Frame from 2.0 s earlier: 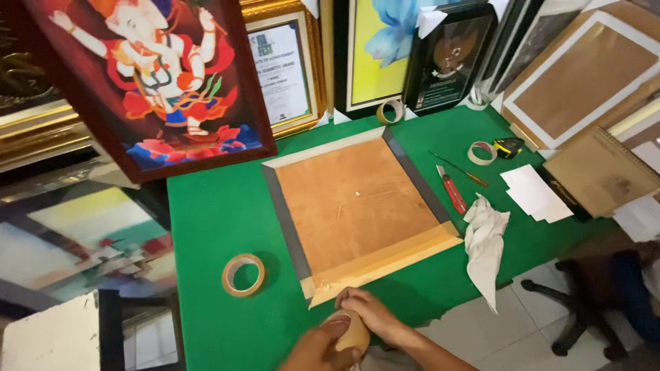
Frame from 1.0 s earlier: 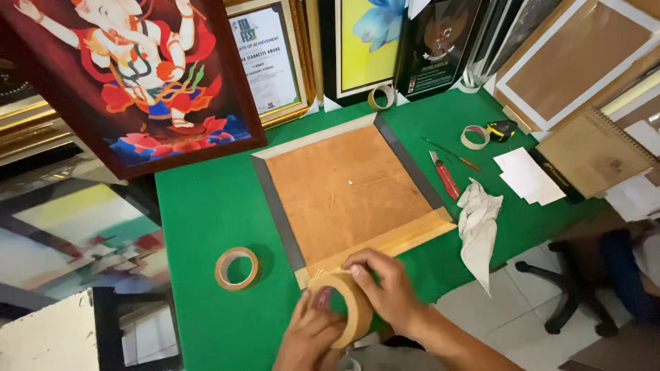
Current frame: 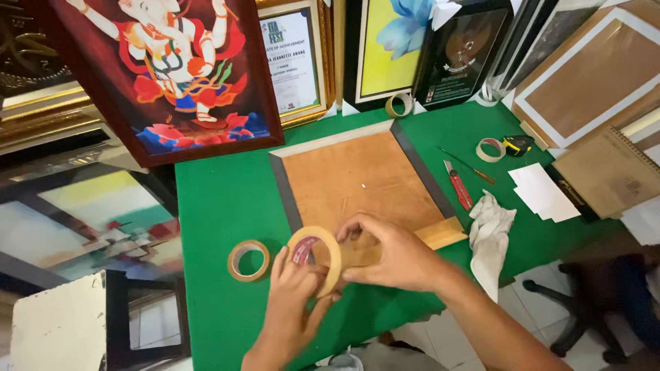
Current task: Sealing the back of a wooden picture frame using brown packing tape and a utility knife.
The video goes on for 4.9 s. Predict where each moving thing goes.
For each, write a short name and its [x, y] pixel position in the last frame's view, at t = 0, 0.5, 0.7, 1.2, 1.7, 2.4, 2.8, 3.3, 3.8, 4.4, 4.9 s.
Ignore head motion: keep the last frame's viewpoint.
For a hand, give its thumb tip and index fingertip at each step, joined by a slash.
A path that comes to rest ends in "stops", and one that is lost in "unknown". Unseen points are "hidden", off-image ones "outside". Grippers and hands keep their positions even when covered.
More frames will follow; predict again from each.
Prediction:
tan paper tape roll: [312, 261] [315, 261] [317, 265] [314, 265] [331, 272] [285, 298] [286, 296] stops
white cloth rag: [490, 236] [490, 236] [490, 236] [490, 236] [490, 236] [490, 236] [490, 236] [490, 236] [490, 236] [490, 236] [500, 218]
left hand: [337, 290]/[329, 285] [338, 292]/[331, 282] [337, 294]/[330, 289] [334, 293]/[322, 295] [343, 297]/[334, 290] [284, 311]/[296, 285] [288, 308]/[305, 283] [296, 302]/[305, 282] [298, 300]/[305, 281] [298, 299]/[308, 284] [307, 301]/[304, 288]
right hand: [345, 274]/[342, 242] [340, 283]/[340, 247] [340, 286]/[342, 250] [336, 283]/[340, 235] [358, 262]/[355, 242] [440, 226]/[443, 227] [461, 227]/[465, 229] [460, 229]/[466, 231] [462, 229]/[478, 223] [460, 225]/[472, 227] [494, 230]/[503, 212]

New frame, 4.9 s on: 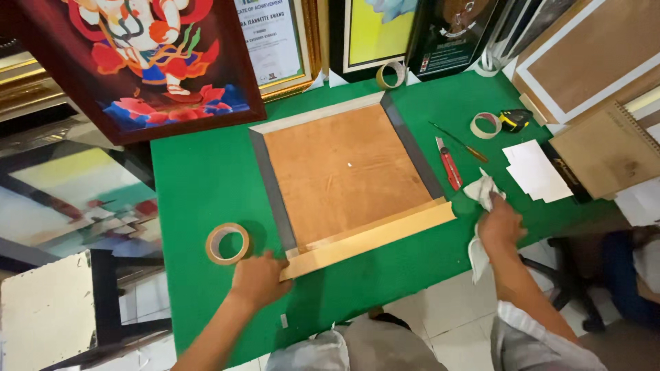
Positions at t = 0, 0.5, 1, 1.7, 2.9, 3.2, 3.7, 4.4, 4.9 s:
tan paper tape roll: [270, 276] [252, 279] [250, 278] [244, 285] [244, 280] [246, 284] [259, 279] stops
white cloth rag: [484, 206] [362, 258] [412, 230] [287, 274] [447, 220] [469, 231] [526, 217] stops
red utility knife: [449, 165] [449, 165] [449, 165] [449, 165] [449, 165] [449, 165] [448, 161] [467, 216] [471, 215]
left hand: [289, 282]/[287, 268] [291, 278]/[284, 271] [289, 279]/[281, 268] [285, 277]/[279, 256] [291, 254]/[282, 258] [295, 256]/[290, 255] [371, 248]/[369, 221] [432, 233]/[444, 214] [432, 235]/[444, 215]
right hand: [484, 210]/[495, 190] [357, 268]/[351, 243] [424, 249]/[421, 213] [302, 297]/[289, 270] [448, 231]/[446, 201] [490, 229]/[485, 212] [447, 168]/[455, 174] [474, 227]/[465, 208] [481, 226]/[468, 208]

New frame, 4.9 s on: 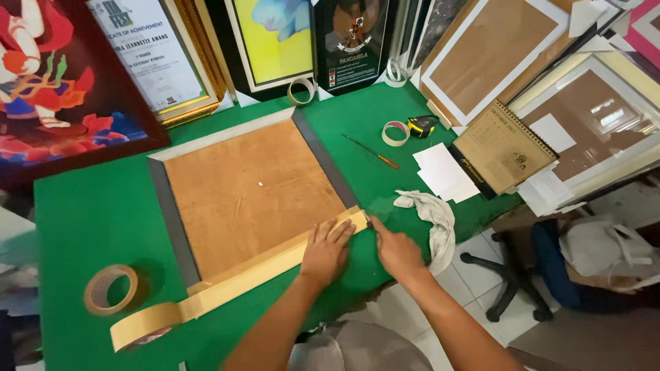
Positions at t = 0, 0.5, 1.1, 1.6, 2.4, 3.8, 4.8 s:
tan paper tape roll: [146, 327] [146, 327] [146, 327] [146, 327] [146, 327] [129, 331] [119, 332]
red utility knife: [372, 226] [397, 224] [383, 197] [396, 216] [396, 216] [180, 322] [172, 324]
left hand: [344, 251]/[354, 228] [344, 253]/[355, 230] [345, 257]/[354, 229] [289, 269]/[288, 268] outside [157, 315]/[180, 286] [150, 329]/[176, 290]
right hand: [380, 236]/[370, 219] [391, 235]/[393, 234] [366, 212]/[368, 210] [285, 265]/[285, 263] [266, 239]/[274, 238] [176, 325]/[196, 327] [169, 318]/[185, 329]

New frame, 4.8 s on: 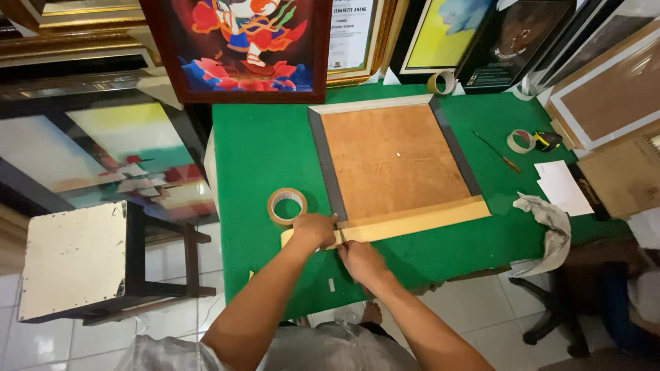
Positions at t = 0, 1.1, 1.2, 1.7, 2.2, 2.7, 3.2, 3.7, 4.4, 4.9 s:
tan paper tape roll: [297, 240] [295, 243] [292, 245] [270, 244] [276, 246] stops
brown packing tape roll: [287, 206] [287, 206] [287, 206] [287, 206] [287, 206] [287, 206] [287, 206] hidden hidden [349, 193]
wooden picture frame with plywood back: [395, 165] [395, 165] [395, 165] [395, 165] [381, 173] [379, 182] [407, 122] [433, 186] [407, 166] [407, 166]
red utility knife: [343, 245] [353, 265] [362, 263] [394, 258] [364, 149] [371, 112] [490, 36] [517, 240] [515, 200] [513, 175]
left hand: [323, 244]/[337, 221] [326, 237]/[333, 217] [325, 239]/[327, 215] [294, 258]/[285, 241] [361, 241]/[359, 251] [385, 232]/[379, 232] [348, 142]/[326, 158] [396, 106]/[386, 110] [328, 191]/[311, 175] [346, 206]/[338, 206]
right hand: [339, 240]/[344, 253] [349, 267]/[360, 282] [354, 263]/[366, 278] [377, 240]/[379, 240] [360, 154]/[368, 157] [365, 127]/[371, 118] [465, 51]/[480, 57] [516, 216]/[511, 221] [473, 218]/[486, 218] [459, 165]/[458, 156]

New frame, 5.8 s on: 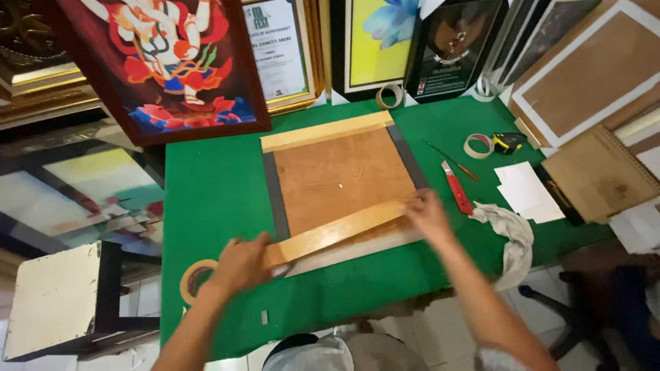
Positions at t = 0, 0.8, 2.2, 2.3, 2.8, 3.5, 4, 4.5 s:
brown packing tape roll: [270, 260] [273, 254] hidden hidden hidden [261, 252] [240, 253] [244, 247]
white cloth rag: [513, 237] [513, 237] [442, 262] [395, 267] [422, 240] [351, 262] [332, 270] [326, 269]
left hand: [278, 272]/[271, 248] [283, 261]/[274, 245] [285, 261]/[277, 249] [285, 261]/[277, 249] [286, 261]/[276, 255] [275, 256]/[268, 245] [258, 257]/[257, 239] [266, 255]/[263, 239]
right hand: [404, 211]/[414, 196] [442, 218]/[457, 208] [382, 248]/[385, 230] [335, 272]/[333, 244] [427, 237]/[425, 213] [328, 265]/[319, 244] [296, 272]/[281, 251] [285, 260]/[275, 237]

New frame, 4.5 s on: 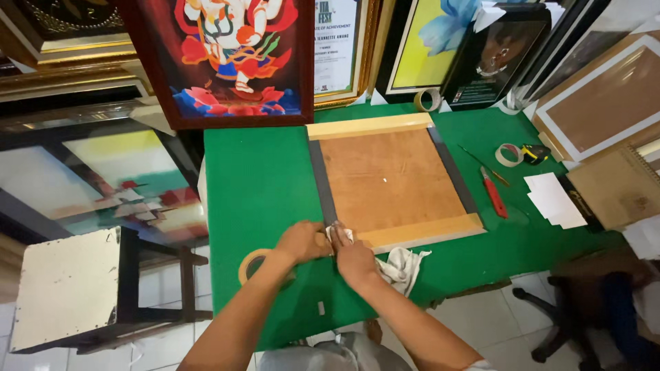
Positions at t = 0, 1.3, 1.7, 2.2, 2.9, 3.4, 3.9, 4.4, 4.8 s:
tan paper tape roll: [260, 269] [260, 269] [260, 269] [260, 269] [260, 269] [260, 269] [260, 269] [261, 272] [340, 257]
brown packing tape roll: [318, 241] [337, 241] [336, 241] [315, 250] [307, 252] [310, 252] [260, 205] [246, 207] [246, 207]
white cloth rag: [392, 266] [471, 252] [487, 267] stops
red utility knife: [494, 194] [494, 194] [494, 194] [452, 198] [334, 260] [341, 280] [374, 237] [359, 184] [361, 203]
left hand: [335, 250]/[326, 235] [345, 247]/[337, 235] [344, 249]/[337, 236] [325, 235]/[326, 224] [327, 233]/[324, 224] [331, 233]/[320, 225] [262, 217]/[262, 209] [259, 302]/[263, 287] [340, 262]/[339, 259]
right hand: [347, 256]/[333, 233] [471, 243]/[471, 213] [488, 204]/[502, 205] [451, 198]/[444, 207] [332, 270]/[338, 270] [340, 290]/[344, 293] [367, 239]/[371, 242] [365, 206]/[364, 192] [366, 249]/[364, 244]

